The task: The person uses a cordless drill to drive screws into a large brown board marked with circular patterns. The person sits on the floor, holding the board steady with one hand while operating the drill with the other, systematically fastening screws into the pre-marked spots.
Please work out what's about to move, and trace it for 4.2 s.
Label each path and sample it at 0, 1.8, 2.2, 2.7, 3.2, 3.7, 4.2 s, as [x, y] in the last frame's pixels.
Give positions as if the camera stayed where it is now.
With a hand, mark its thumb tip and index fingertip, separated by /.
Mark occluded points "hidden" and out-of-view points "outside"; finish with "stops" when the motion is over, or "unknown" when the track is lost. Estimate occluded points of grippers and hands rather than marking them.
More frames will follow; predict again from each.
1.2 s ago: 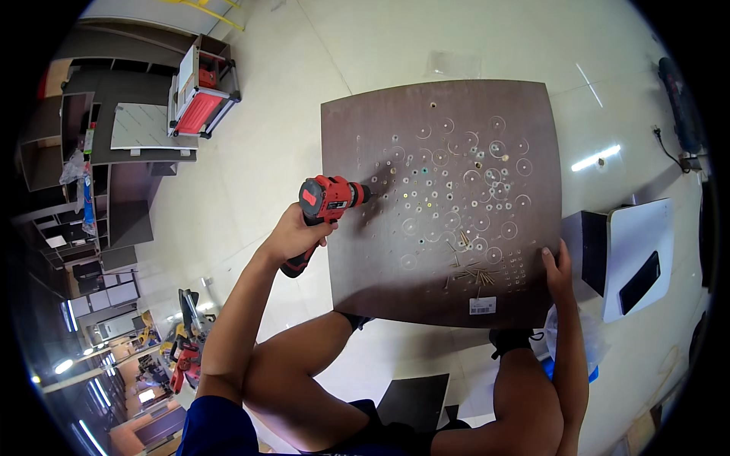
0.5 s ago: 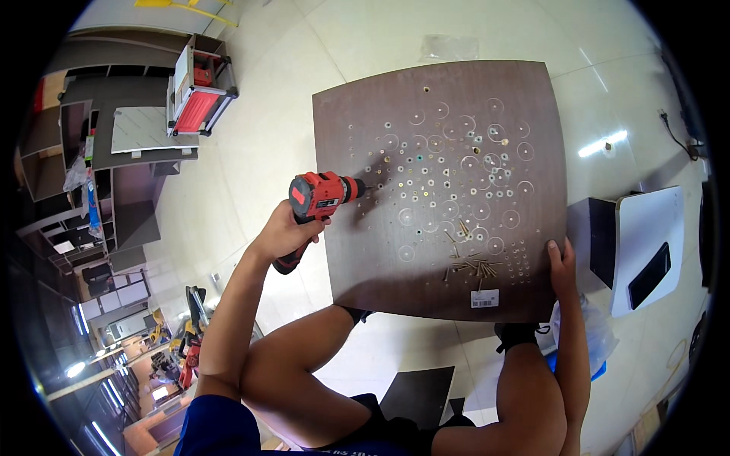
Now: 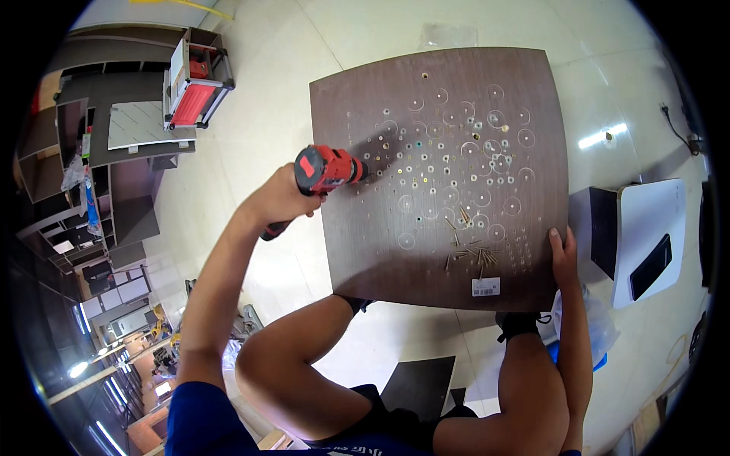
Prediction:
red and black cordless drill: [325, 170] [335, 171] [333, 186] [341, 178] [347, 179] [354, 178] [356, 177]
left hand: [320, 200]/[324, 189] [304, 191]/[318, 180] [307, 203]/[331, 183] [327, 207]/[339, 190] [328, 206]/[345, 184] [334, 193]/[360, 172] [331, 188]/[354, 173]

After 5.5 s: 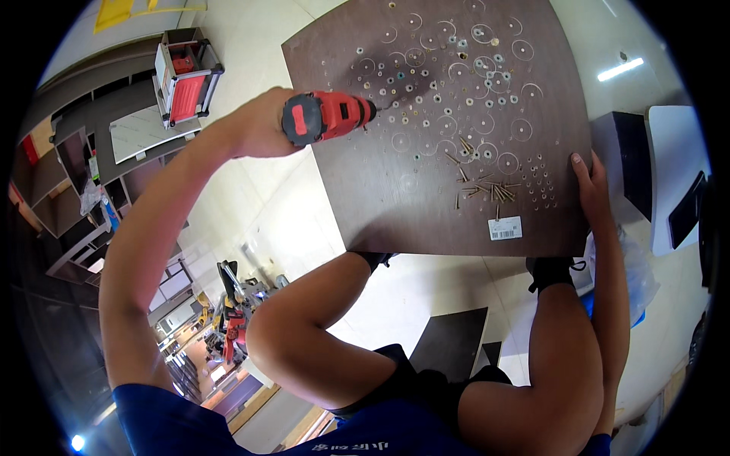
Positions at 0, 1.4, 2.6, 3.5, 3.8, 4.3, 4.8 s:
red and black cordless drill: [323, 116] [358, 125] [352, 120] [349, 124] [350, 126] [355, 126] [364, 131]
left hand: [302, 142]/[322, 121] [330, 149]/[356, 123] [314, 131]/[350, 114] [335, 144]/[357, 120] [333, 148]/[353, 128] [338, 150]/[365, 124] [339, 153]/[369, 126]
right hand: [576, 155]/[569, 147] [576, 157]/[569, 148] [572, 154]/[565, 148] [573, 156]/[566, 149] [569, 158]/[581, 135] [521, 163]/[528, 125] [518, 162]/[524, 123]

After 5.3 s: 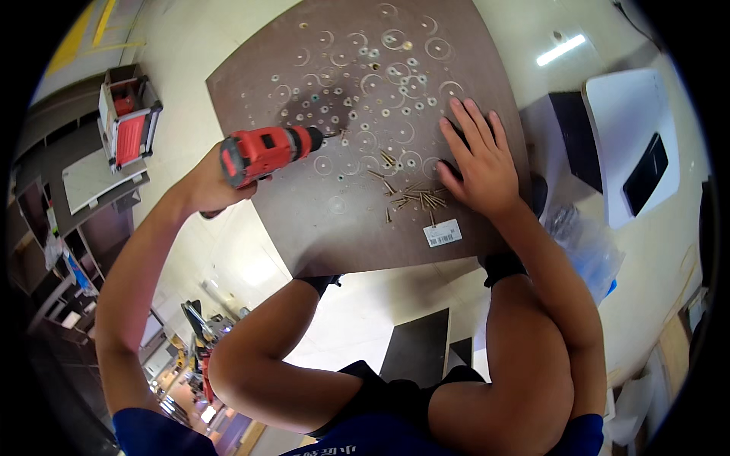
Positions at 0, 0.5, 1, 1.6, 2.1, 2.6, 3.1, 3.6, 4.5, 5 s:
red and black cordless drill: [263, 152] [260, 153] [274, 156] [275, 156] [274, 162] [262, 155] [261, 145] [262, 155] [278, 145] [280, 152]
left hand: [251, 187]/[266, 162] [243, 186]/[262, 161] [262, 183]/[273, 162] [261, 182]/[280, 153] [262, 185]/[282, 149] [250, 186]/[262, 162] [245, 181]/[262, 155] [245, 185]/[260, 159] stops

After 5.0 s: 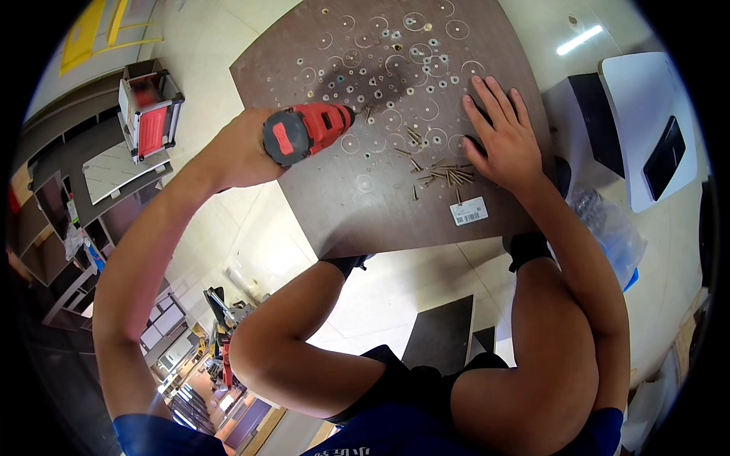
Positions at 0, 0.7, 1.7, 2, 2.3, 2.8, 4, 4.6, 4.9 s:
red and black cordless drill: [306, 130] [286, 134] [278, 123] [279, 125] [292, 112] [294, 111] [267, 116] [275, 115] [269, 115]
left hand: [282, 158]/[290, 139] [268, 173]/[284, 147] [275, 160]/[288, 130] [273, 162]/[288, 132] [276, 148]/[289, 122] [276, 141]/[289, 114] [258, 154]/[275, 124] [263, 152]/[281, 123] [266, 152]/[277, 126]

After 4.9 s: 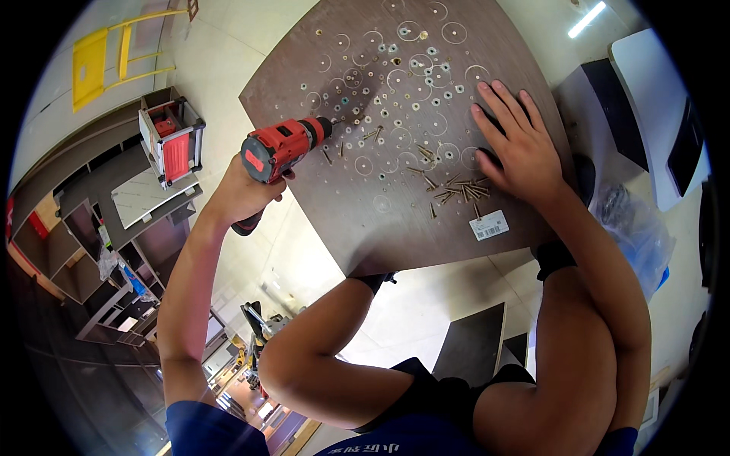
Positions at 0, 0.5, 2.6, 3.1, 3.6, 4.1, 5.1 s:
red and black cordless drill: [279, 146] [281, 143] [279, 143] [287, 146] [287, 135] [283, 129] [266, 142]
left hand: [280, 182]/[288, 155] [278, 182]/[290, 153] [281, 178]/[285, 155] [278, 176]/[284, 151] [278, 166]/[284, 142] [274, 166]/[284, 138] [264, 180]/[279, 152]

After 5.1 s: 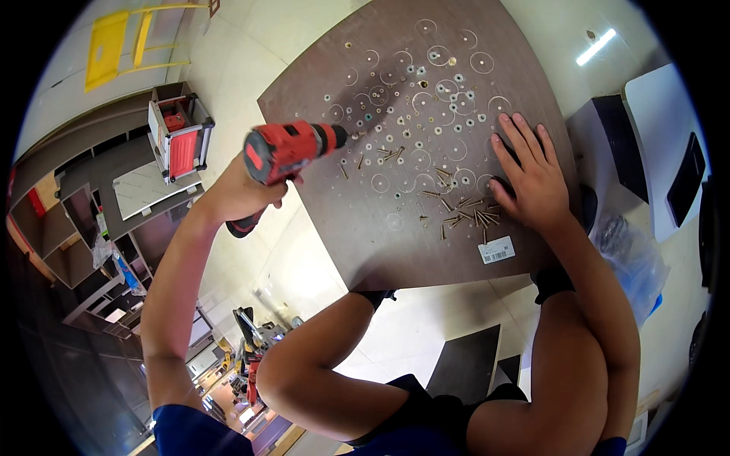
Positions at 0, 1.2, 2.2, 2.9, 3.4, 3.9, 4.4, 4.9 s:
red and black cordless drill: [287, 148] [286, 137] [289, 121] [289, 120] [291, 117] [287, 122] [291, 113] [296, 123]
brass screw: [357, 136] [363, 115] stops
left hand: [281, 186]/[299, 159] [287, 175]/[298, 145] [278, 153]/[289, 129] [274, 150]/[286, 127] [280, 153]/[288, 134] [275, 152]/[285, 130] [273, 149]/[285, 128] [276, 150]/[282, 135]

